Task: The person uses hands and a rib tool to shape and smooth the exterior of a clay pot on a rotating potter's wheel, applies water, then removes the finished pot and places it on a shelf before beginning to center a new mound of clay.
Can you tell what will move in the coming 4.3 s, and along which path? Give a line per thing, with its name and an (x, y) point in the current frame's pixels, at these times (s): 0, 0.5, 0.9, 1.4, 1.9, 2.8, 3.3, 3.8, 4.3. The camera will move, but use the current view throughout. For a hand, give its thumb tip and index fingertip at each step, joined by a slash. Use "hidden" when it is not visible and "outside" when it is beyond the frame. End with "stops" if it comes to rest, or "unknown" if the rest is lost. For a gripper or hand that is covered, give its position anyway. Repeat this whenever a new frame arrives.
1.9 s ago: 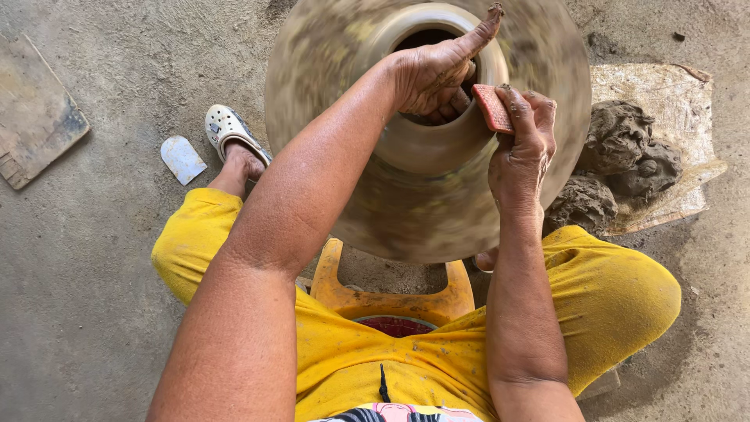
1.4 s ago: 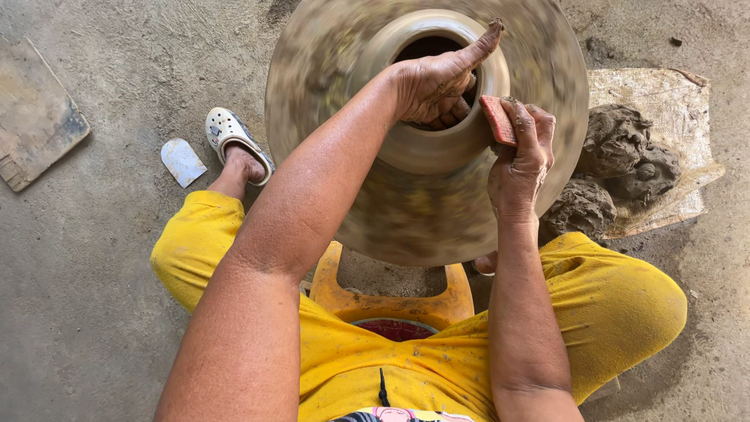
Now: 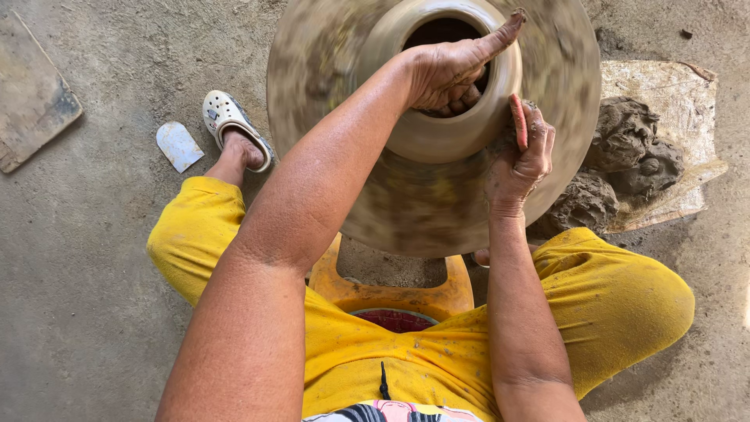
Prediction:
left hand: (512, 18)/(481, 88) (515, 16)/(480, 76) (499, 10)/(489, 38) (324, 176)/(294, 182) (277, 151)/(289, 156) (287, 162)/(287, 167) (444, 297)/(443, 281) (436, 299)/(435, 287) (291, 134)/(278, 129)
right hand: (516, 138)/(523, 99) (512, 141)/(522, 100) (507, 135)/(523, 98) (498, 141)/(523, 105) stops

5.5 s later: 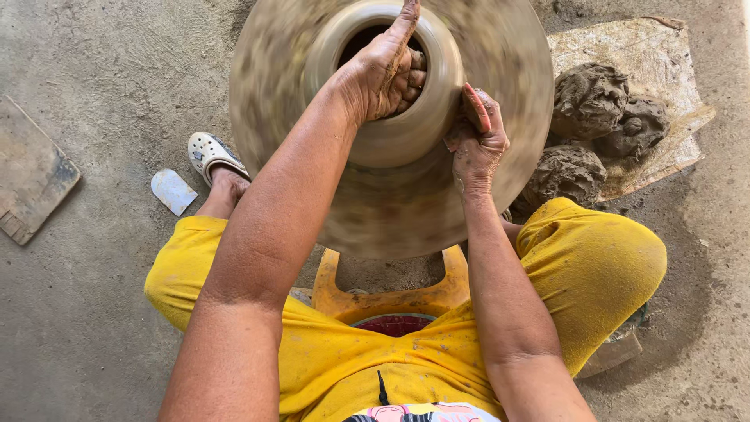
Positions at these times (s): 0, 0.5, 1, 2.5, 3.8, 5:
red rib tool: (476, 108) (477, 108) (477, 108) (471, 105) (466, 102) (456, 98)
left hand: outside/(401, 60) (412, 1)/(418, 67) (414, 2)/(415, 65) (420, 6)/(410, 66) (419, 7)/(437, 63) outside/(422, 46)
right hand: (462, 129)/(470, 88) (463, 132)/(469, 89) (464, 131)/(469, 88) (462, 118)/(469, 86) (467, 116)/(469, 80) (472, 114)/(464, 77)

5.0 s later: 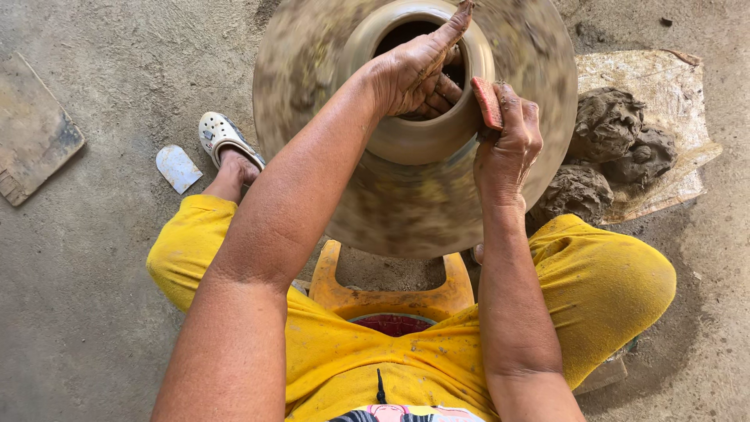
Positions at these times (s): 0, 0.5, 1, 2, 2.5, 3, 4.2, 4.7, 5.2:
round potter's wheel: (415, 104) (415, 104) (415, 104) (415, 104) (415, 104) (415, 104) (415, 104) (433, 99) (418, 135)
left hand: outside/(455, 49) outside/(456, 58) (464, 4)/(471, 66) (470, 13)/(473, 87) (494, 39)/(455, 97) (177, 121)/(202, 116) (254, 129)/(227, 114) (303, 207)/(311, 202) (402, 234)/(398, 231)

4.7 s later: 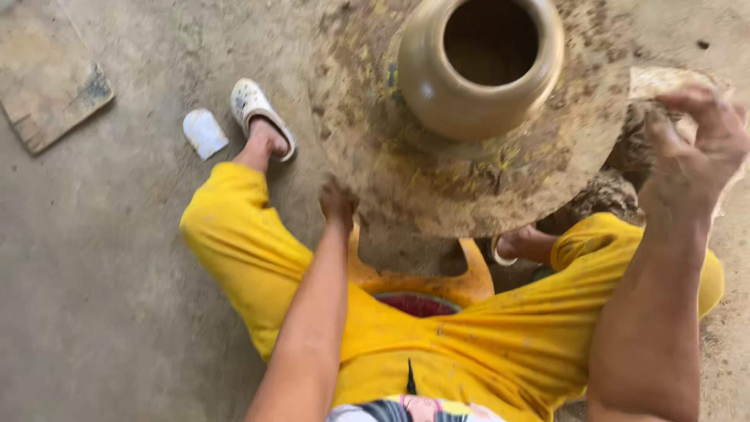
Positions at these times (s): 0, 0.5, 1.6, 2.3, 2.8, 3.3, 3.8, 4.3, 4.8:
round potter's wheel: (469, 94) (445, 131) (459, 95) stops
thin cutting string: hidden hidden (474, 254) (422, 247) (444, 207) (550, 164) (532, 103) outside (406, 12)
left hand: (329, 187)/(336, 184) (423, 225)/(417, 223) (448, 260)/(454, 244) (410, 253)/(410, 242) (399, 195)/(409, 181) (367, 143)/(414, 143) (317, 70)/(364, 97) outside (357, 29)/(382, 23)
right hand: (658, 118)/(666, 100) (721, 135)/(723, 124) (497, 253)/(483, 245) (509, 204)/(520, 143) (494, 226)/(476, 214) (700, 191)/(697, 174) (739, 165)/(731, 149) outside (553, 39)/(540, 33)

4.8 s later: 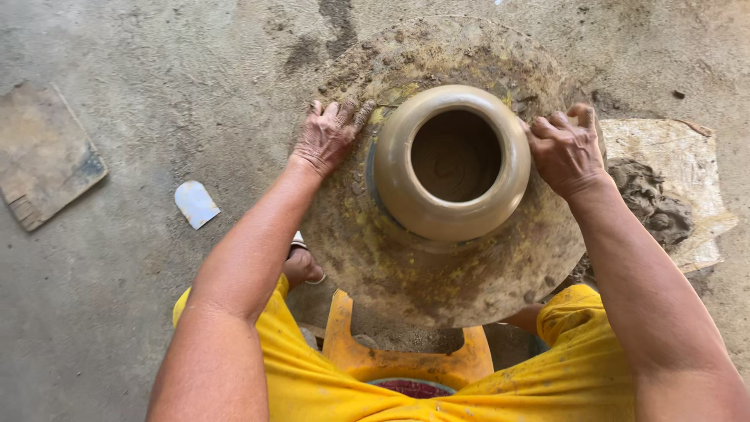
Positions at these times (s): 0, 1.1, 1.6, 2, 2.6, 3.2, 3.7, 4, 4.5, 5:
thin cutting string: (387, 107) hidden (494, 241) (440, 326) (409, 326) (434, 347) hidden hidden hidden hidden
left hand: (340, 121)/(365, 112) (356, 247)/(358, 247) (396, 310)/(398, 292) (356, 326)/(343, 314) (390, 336)/(397, 313) (401, 356)/(420, 337) (392, 273)/(317, 219) (434, 295)/(338, 245) (446, 371)/(432, 356) (358, 259)/(307, 219)
right hand: (532, 131)/(519, 125) (527, 222)/(511, 200) (538, 277)/(520, 256) (552, 341)/(530, 328) (448, 350)/(419, 334) (459, 363)/(455, 353) (488, 289)/(501, 246) (483, 280)/(484, 264) (453, 346)/(445, 331) (699, 284)/(694, 286)

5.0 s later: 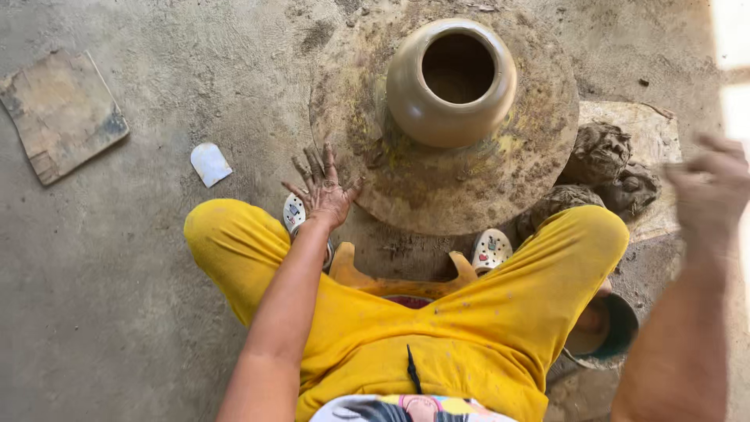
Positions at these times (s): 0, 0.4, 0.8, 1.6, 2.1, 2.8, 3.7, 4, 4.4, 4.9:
clay pot: (451, 82) (451, 82) (453, 90) (452, 88) (453, 67) hidden outside outside hidden hidden
left hand: (366, 184)/(324, 147) (440, 176)/(374, 130) (447, 158)/(379, 118) (445, 153)/(383, 115) (451, 142)/(374, 104) (338, 34)/(365, 25) outside outside outside outside
right hand: (648, 185)/(644, 187) (459, 175)/(503, 109) (456, 163)/(492, 108) (456, 160)/(492, 105) (466, 137)/(479, 102) unknown

